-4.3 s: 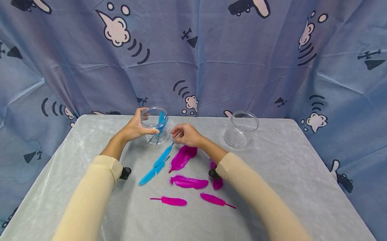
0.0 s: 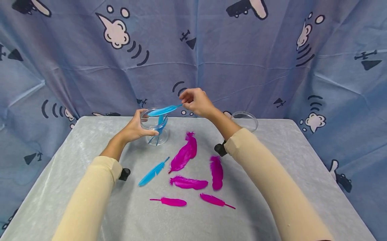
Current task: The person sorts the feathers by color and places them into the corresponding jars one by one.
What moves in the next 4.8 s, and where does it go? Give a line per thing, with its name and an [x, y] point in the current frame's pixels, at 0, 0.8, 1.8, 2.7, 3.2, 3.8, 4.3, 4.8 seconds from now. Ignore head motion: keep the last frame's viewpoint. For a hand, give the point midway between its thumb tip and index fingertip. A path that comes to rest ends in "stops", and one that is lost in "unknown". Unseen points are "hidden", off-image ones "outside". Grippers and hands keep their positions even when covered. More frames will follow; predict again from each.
blue feather: [164, 110] [158, 123] [157, 130] stops
right hand: [188, 103] [177, 110] [175, 115] [181, 147] [176, 155] [172, 158] stops

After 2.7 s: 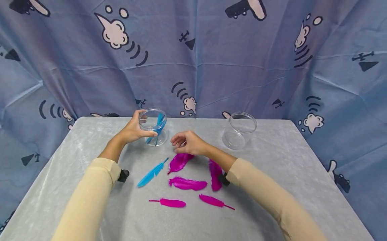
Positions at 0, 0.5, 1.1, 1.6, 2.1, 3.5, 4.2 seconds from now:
blue feather: [152, 174] [152, 174] [152, 174] [151, 174] [151, 170] [161, 117] [162, 112]
right hand: [180, 147] [175, 155] [171, 159] [171, 159] [172, 158] [187, 115] [186, 107]

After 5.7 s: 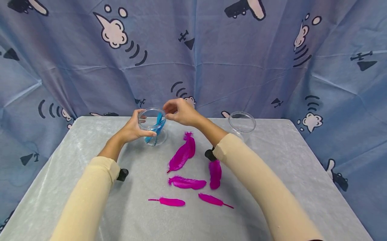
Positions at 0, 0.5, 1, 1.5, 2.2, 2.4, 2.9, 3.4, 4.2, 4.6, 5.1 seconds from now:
right hand: [172, 114] [202, 97] [240, 96] [252, 108] [249, 118] [247, 120] stops

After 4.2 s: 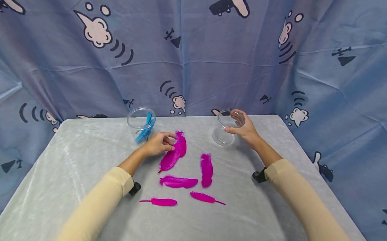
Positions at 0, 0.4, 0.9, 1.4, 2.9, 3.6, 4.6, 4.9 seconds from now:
broad magenta feather: [170, 159] [170, 159] [169, 153] [178, 141] [212, 106] [222, 113] [228, 131] [229, 128]
left hand: [182, 144] [182, 144] [180, 138] [188, 125] [209, 100] [219, 107] [232, 117] [229, 118]

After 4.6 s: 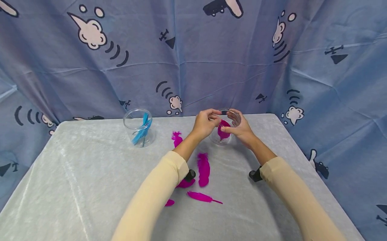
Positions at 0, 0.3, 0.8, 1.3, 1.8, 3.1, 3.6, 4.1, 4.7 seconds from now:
slim magenta feather: [169, 203] [169, 203] [169, 203] [169, 203] [169, 203] [159, 202] [160, 199] [172, 183] [181, 164]
fluffy magenta feather: [185, 183] [185, 183] [185, 183] [185, 183] [185, 183] [176, 182] [177, 182] [183, 180] [181, 180]
left hand: [227, 117] [225, 117] [209, 132] [186, 159] [175, 181] [175, 200] [177, 195] [188, 177] [195, 159]

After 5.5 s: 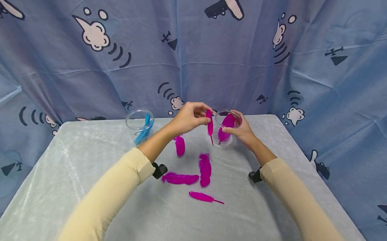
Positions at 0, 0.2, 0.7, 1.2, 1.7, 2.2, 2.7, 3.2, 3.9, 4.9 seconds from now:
slim magenta feather: [210, 125] [212, 117] [215, 108] [219, 111] [223, 117] [223, 126] [218, 132] stops
left hand: [217, 117] [218, 111] [218, 102] [221, 104] [225, 110] [231, 116] [233, 121] [212, 139] [177, 162] [176, 174]

